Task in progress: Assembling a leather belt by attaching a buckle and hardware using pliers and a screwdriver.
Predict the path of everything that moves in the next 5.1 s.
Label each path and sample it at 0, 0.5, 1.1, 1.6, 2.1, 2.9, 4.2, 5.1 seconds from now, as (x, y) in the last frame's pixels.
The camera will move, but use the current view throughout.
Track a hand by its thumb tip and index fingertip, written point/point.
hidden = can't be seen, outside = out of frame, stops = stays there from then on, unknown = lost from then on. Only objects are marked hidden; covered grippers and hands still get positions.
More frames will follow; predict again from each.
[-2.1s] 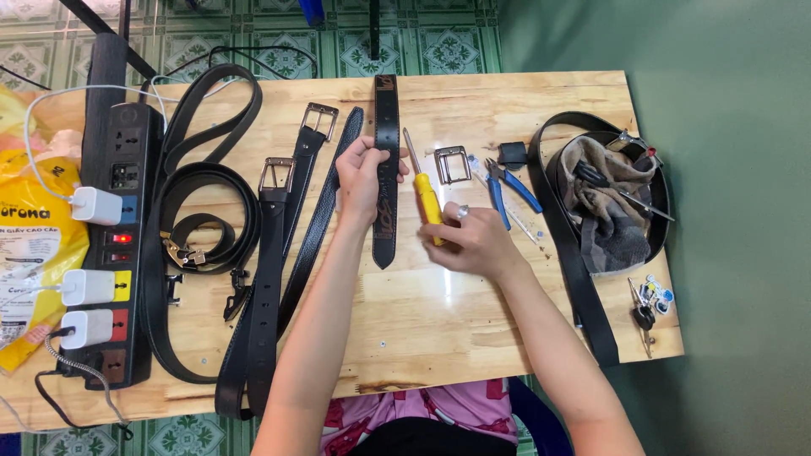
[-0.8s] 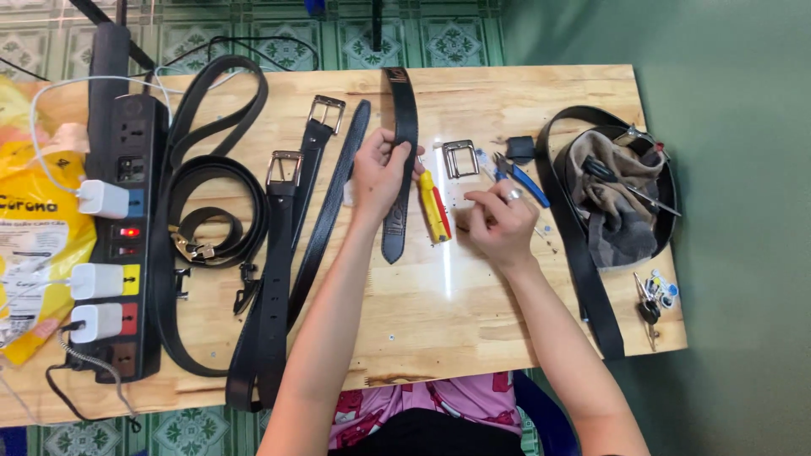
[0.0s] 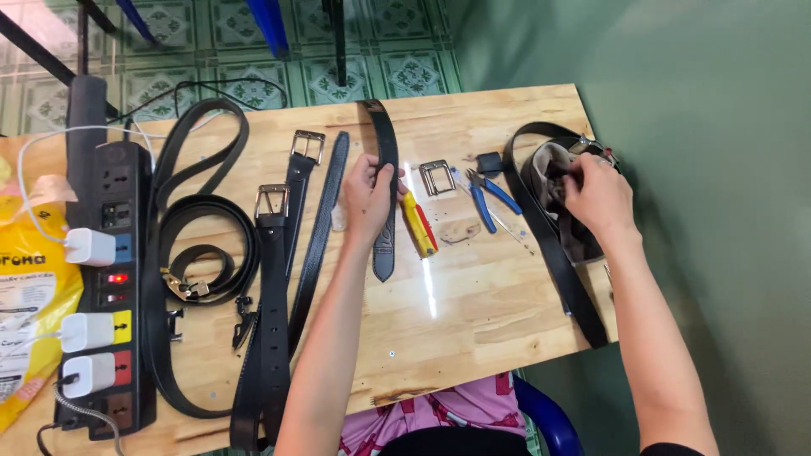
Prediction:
black leather belt strap with brown pattern: (388, 186) (388, 187) (400, 183) (397, 185) (394, 186) (394, 187) (415, 179) (405, 180)
black-handled scissors: (544, 174) (499, 162) (462, 188) (469, 174) (462, 164) (453, 183) (462, 181) (454, 173)
left hand: (388, 164)/(391, 166) (390, 166)/(391, 168) (438, 208)/(403, 169) (425, 198)/(397, 167) (424, 194)/(396, 167) (422, 192)/(394, 165) (423, 183)/(429, 159) (416, 177)/(417, 154)
right hand: (568, 181)/(576, 173) (510, 135)/(532, 144) (467, 165)/(498, 182) (479, 158)/(500, 166) (460, 167)/(477, 144) (445, 184)/(446, 179) (448, 181)/(449, 172) (463, 192)/(501, 147)

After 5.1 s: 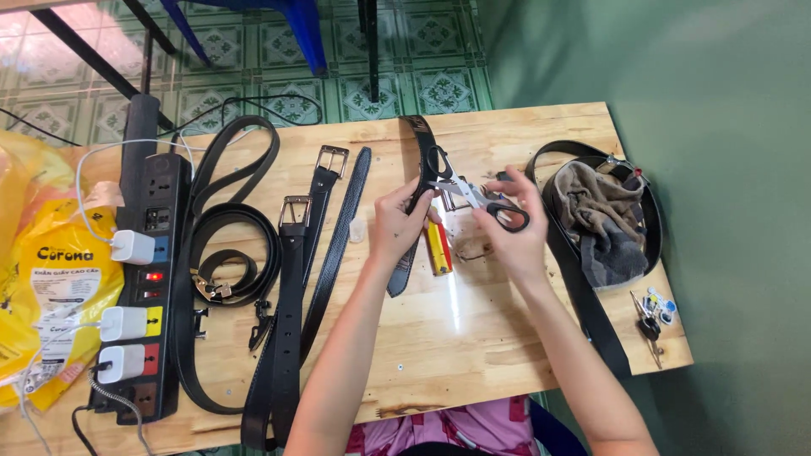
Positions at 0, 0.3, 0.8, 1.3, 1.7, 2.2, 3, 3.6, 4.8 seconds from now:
black-handled scissors: (466, 191) (461, 197) (460, 200) (459, 192) (461, 184) (459, 188) (444, 183) (460, 184) (450, 181)
left hand: (430, 194)/(432, 172) (430, 195)/(432, 172) (429, 194)/(430, 170) (430, 195)/(431, 171) (422, 194)/(425, 166) (425, 196)/(432, 169) (419, 194)/(425, 167) (392, 184)/(432, 172) (417, 194)/(426, 167)
right hand: (475, 211)/(514, 167) (507, 224)/(491, 185) (490, 260)/(469, 207) (479, 203)/(464, 193) (471, 197)/(462, 192) (472, 189)/(475, 195) (462, 175)/(458, 176) (467, 188)/(470, 182) (459, 181)/(466, 189)

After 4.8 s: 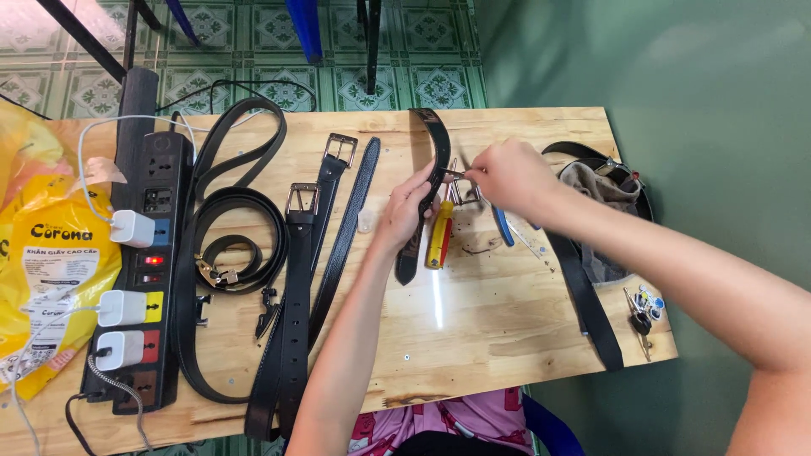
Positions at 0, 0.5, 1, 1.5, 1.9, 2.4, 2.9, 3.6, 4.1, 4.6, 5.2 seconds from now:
black-handled scissors: (464, 174) (466, 167) (470, 163) (466, 158) (473, 167) (470, 166) (465, 158) (466, 166) (470, 161) (465, 152) (470, 163)
right hand: (474, 174)/(480, 182) (487, 169)/(483, 168) (474, 173)/(483, 147) (486, 168)/(481, 167) (482, 181)/(481, 152) (491, 161)/(482, 157) (498, 179)/(479, 167) (467, 172)/(483, 149) (478, 169)/(483, 170) (491, 160)/(481, 156) (491, 158)/(484, 154)

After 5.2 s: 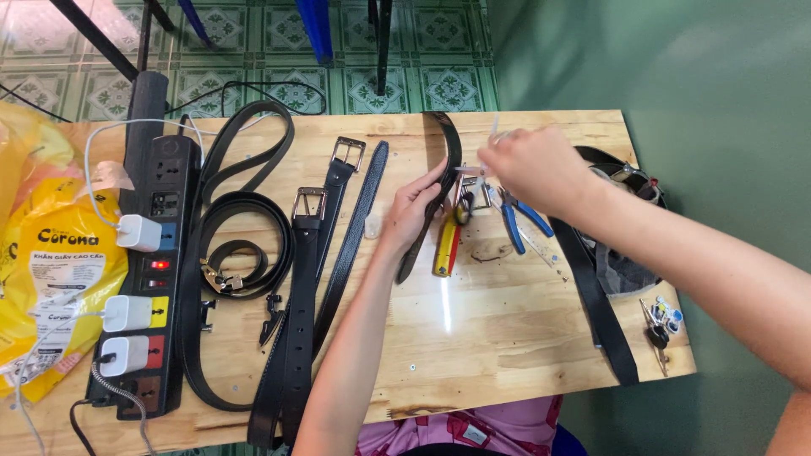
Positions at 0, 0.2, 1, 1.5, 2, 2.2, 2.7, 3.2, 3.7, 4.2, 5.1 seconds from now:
black-handled scissors: (482, 170) (479, 171) (475, 181) (493, 181) (542, 183) (612, 198) (644, 235) (650, 242) stops
blue-handled cutting pliers: (518, 215) (518, 215) (518, 215) (518, 215) (518, 215) (518, 215) (518, 215) (515, 204) (514, 208) (502, 213) (504, 215)
left hand: (436, 184)/(444, 160) (440, 185)/(448, 160) (446, 190)/(451, 159) (447, 192)/(456, 165) (435, 185)/(440, 157) (440, 187)/(449, 171) (443, 189)/(447, 183) (437, 181)/(440, 171) (429, 177)/(430, 181) (430, 187)/(435, 180) (436, 178)/(437, 184)
right hand: (504, 164)/(496, 159) (500, 168)/(498, 168) (515, 187)/(501, 180) (512, 192)/(502, 186) (557, 198)/(541, 191) (627, 213)/(618, 187) (648, 249)/(655, 237) (507, 224)/(522, 207) (503, 214)/(514, 204) (492, 222)/(497, 208) (490, 224)/(495, 209)

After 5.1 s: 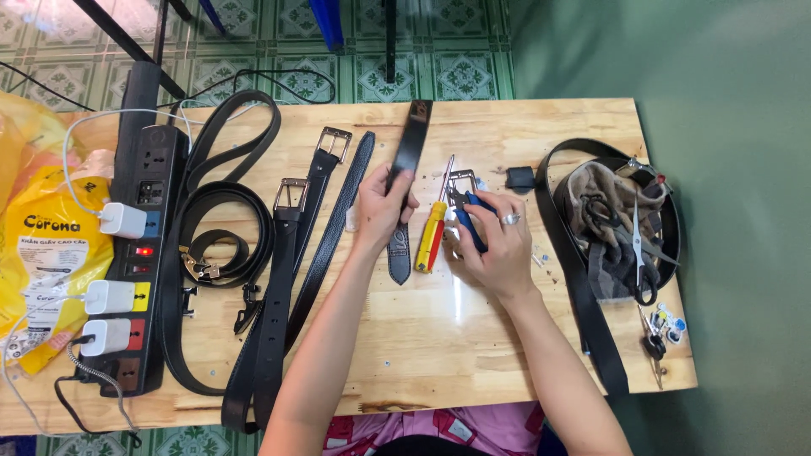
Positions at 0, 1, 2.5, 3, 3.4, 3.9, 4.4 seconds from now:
black leather belt strap with brown pattern: (402, 185) (440, 193) (436, 192) (438, 191) (446, 193) (451, 194) (456, 192)
blue-handled cutting pliers: (470, 213) (484, 224) (495, 213) stops
left hand: (410, 171)/(411, 178) (443, 198)/(448, 211) (439, 196)/(445, 198) (437, 199)/(442, 197) (447, 203)/(445, 203) (451, 202)/(449, 201) (453, 205)/(452, 206)
right hand: (459, 221)/(465, 206) (470, 225)/(479, 206) (472, 231)/(489, 200) (467, 229)/(483, 196) (482, 219)/(501, 182) (467, 218)/(484, 197) (469, 216)/(485, 193)

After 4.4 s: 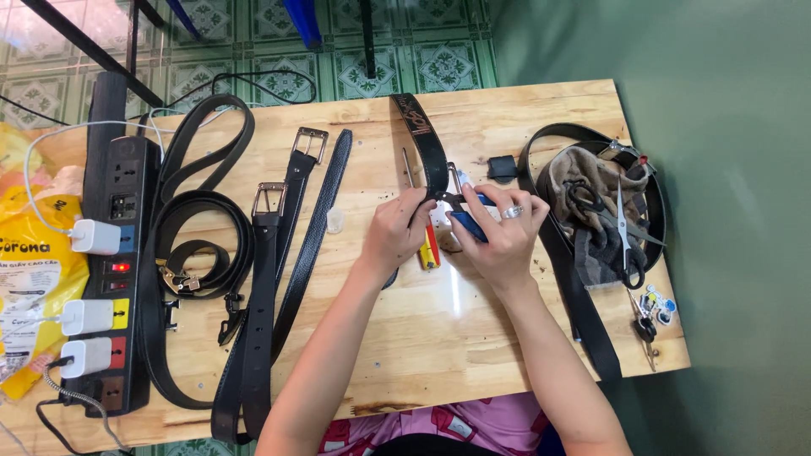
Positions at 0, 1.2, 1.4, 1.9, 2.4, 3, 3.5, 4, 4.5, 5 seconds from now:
black leather belt strap with brown pattern: (435, 187) (417, 186) (409, 186) (372, 193) (395, 196) (373, 187) (379, 188) (380, 183) (414, 176) (414, 183)
yellow-handled screwdriver: (424, 241) (424, 241) (424, 241) (424, 241) (424, 241) (431, 214) (418, 218) (420, 212) (421, 195) (422, 193)
left hand: (432, 200)/(432, 201) (419, 192)/(421, 182) (409, 181)/(412, 171) (373, 175)/(373, 172) (395, 175)/(399, 156) (360, 159)/(378, 145) (369, 160)/(386, 146) (380, 168)/(389, 143) (401, 184)/(419, 167) (411, 188)/(424, 157)
right hand: (448, 211)/(461, 187) (449, 209)/(463, 185) (453, 208)/(467, 183) (466, 208)/(474, 191) (444, 215)/(448, 196) (453, 251)/(448, 225) (446, 252)/(435, 229) (442, 234)/(434, 211) (434, 221)/(427, 199) (434, 220)/(426, 202)

